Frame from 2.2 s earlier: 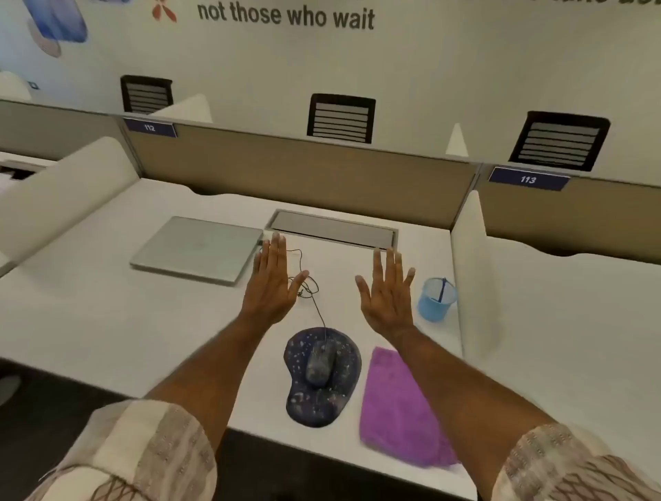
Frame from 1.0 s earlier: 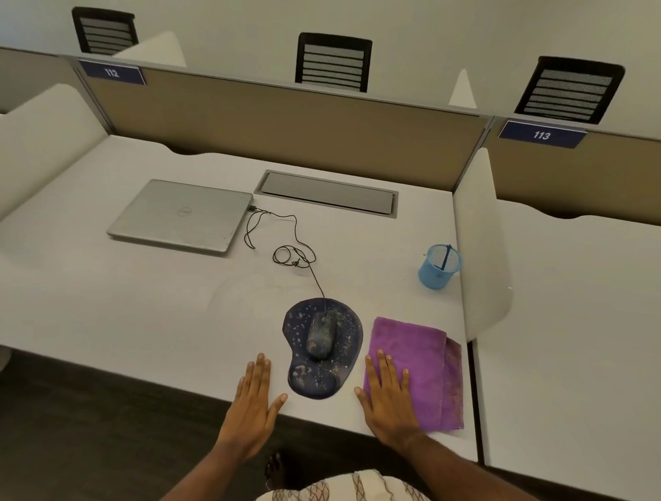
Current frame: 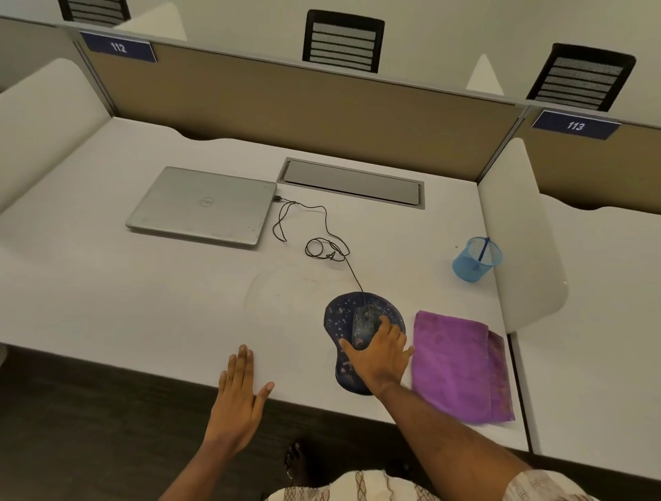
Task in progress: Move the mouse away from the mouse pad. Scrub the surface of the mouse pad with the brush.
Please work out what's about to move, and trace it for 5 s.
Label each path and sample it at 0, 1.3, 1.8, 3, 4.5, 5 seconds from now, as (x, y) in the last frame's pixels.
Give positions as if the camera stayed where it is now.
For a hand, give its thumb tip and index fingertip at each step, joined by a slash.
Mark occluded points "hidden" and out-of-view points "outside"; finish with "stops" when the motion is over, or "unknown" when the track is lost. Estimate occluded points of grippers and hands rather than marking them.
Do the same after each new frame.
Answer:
black wired mouse: (365, 324) (333, 308) (273, 306) (274, 317) stops
small blue brush: (482, 251) (482, 251) (482, 251) (482, 251) (486, 246) (414, 265)
left hand: (268, 386)/(247, 353) (267, 386)/(246, 353) (269, 384)/(246, 351) (282, 384)/(262, 360) (364, 396)/(337, 365) (367, 391)/(336, 367)
right hand: (342, 339)/(384, 320) (317, 317)/(355, 290) (260, 317)/(293, 282) (420, 263)/(434, 250) (500, 234)/(502, 230) (431, 257)/(427, 251)

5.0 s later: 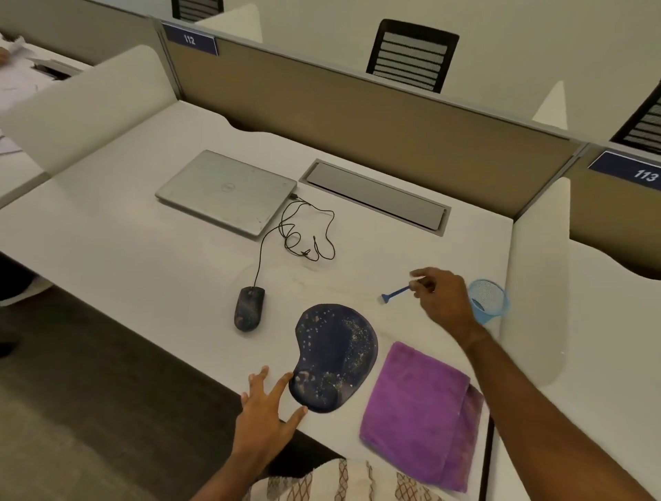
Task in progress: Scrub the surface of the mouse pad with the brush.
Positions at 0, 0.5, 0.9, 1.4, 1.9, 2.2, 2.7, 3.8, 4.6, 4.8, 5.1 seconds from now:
small blue brush: (399, 291) (351, 307) (350, 307) (365, 313) (344, 310) (369, 313) (352, 315) (349, 324) (356, 327) (374, 323) (357, 324)
right hand: (413, 286)/(411, 279) (361, 302)/(359, 299) (358, 309)/(359, 305) (384, 306)/(373, 305) (355, 308)/(357, 308) (380, 305)/(374, 303) (364, 310)/(363, 310) (353, 320)/(355, 317) (371, 318)/(369, 320) (383, 311)/(378, 313) (368, 320)/(368, 321)

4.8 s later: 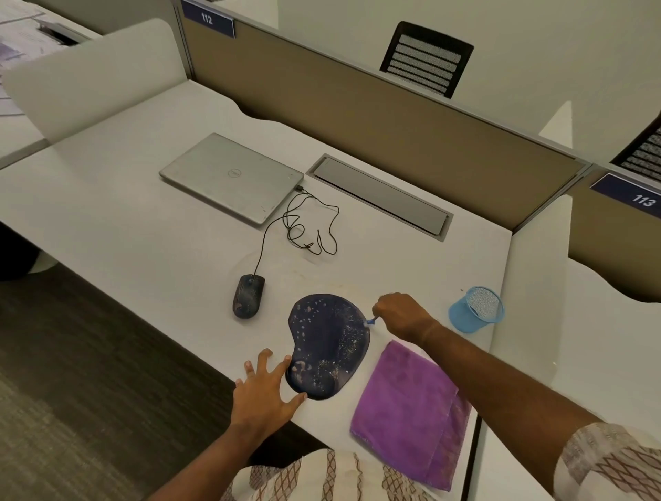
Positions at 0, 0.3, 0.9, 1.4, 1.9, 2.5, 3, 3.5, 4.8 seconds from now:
small blue brush: (372, 320) (355, 321) (349, 320) (352, 322) (369, 330) (349, 363) (331, 369) (328, 356) (361, 348)
right hand: (382, 310)/(377, 311) (367, 317)/(367, 318) (361, 318)/(361, 318) (362, 319)/(361, 317) (383, 324)/(373, 323) (367, 369)/(349, 369) (346, 368)/(335, 363) (345, 353)/(336, 354) (370, 353)/(367, 355)

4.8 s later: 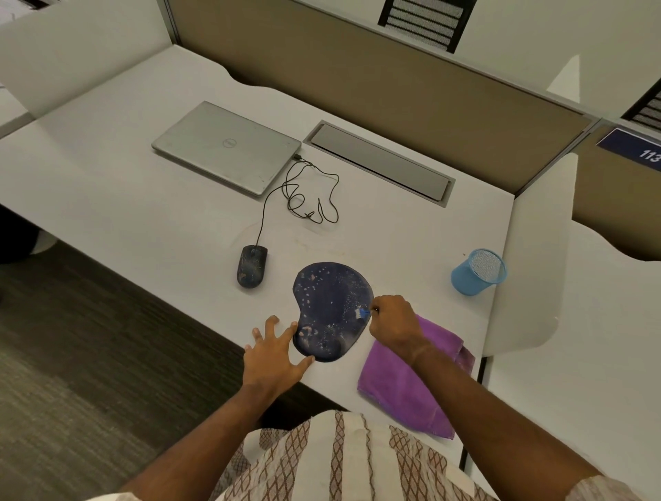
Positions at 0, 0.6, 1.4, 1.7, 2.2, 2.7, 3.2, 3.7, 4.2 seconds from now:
small blue brush: (366, 311) (374, 314) (356, 303) (373, 294) (362, 309) (357, 302) (371, 296) (367, 310) (363, 310)
right hand: (375, 315)/(372, 317) (383, 316)/(382, 313) (369, 300)/(370, 304) (387, 291)/(379, 290) (382, 303)/(372, 304) (375, 298)/(365, 296) (390, 294)/(381, 293) (379, 305)/(377, 303) (372, 305)/(372, 305)

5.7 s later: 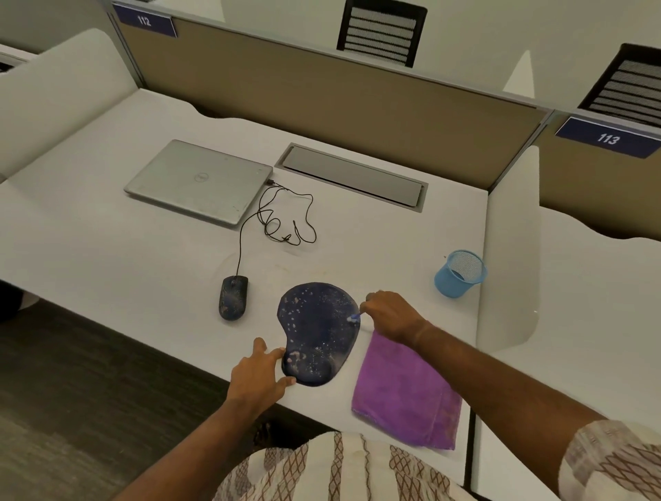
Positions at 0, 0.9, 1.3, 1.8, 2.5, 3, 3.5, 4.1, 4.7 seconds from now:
small blue brush: (355, 316) (347, 312) (345, 296) (348, 296) (351, 286) (330, 294) (332, 279) (335, 295) (332, 285)
right hand: (368, 311)/(359, 310) (358, 307)/(353, 307) (347, 297)/(344, 295) (352, 292)/(351, 295) (353, 283)/(353, 290) (328, 297)/(326, 298) (329, 278)/(330, 279) (335, 293)/(335, 294) (333, 283)/(332, 285)

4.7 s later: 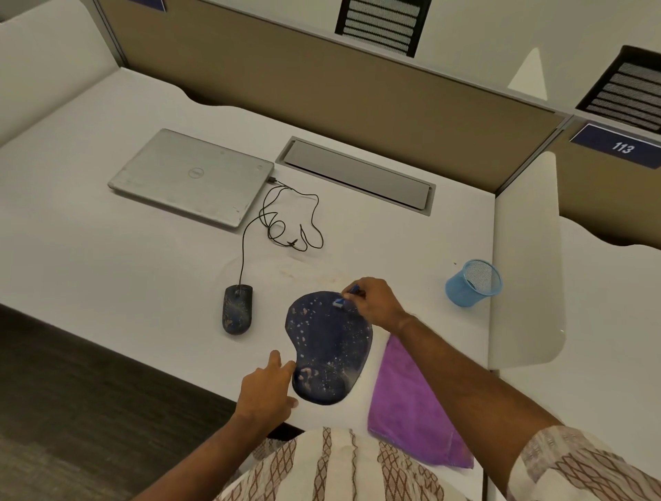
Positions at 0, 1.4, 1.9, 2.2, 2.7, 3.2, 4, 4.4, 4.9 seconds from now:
small blue brush: (346, 297) (347, 291) (361, 299) (342, 300) (352, 294) (361, 305) (347, 308) (369, 316) (363, 317)
right hand: (348, 296)/(346, 297) (350, 292)/(347, 292) (362, 298)/(357, 296) (342, 298)/(340, 300) (351, 297)/(350, 294) (365, 308)/(363, 307) (351, 306)/(350, 305) (376, 316)/(372, 315) (372, 318)/(369, 318)

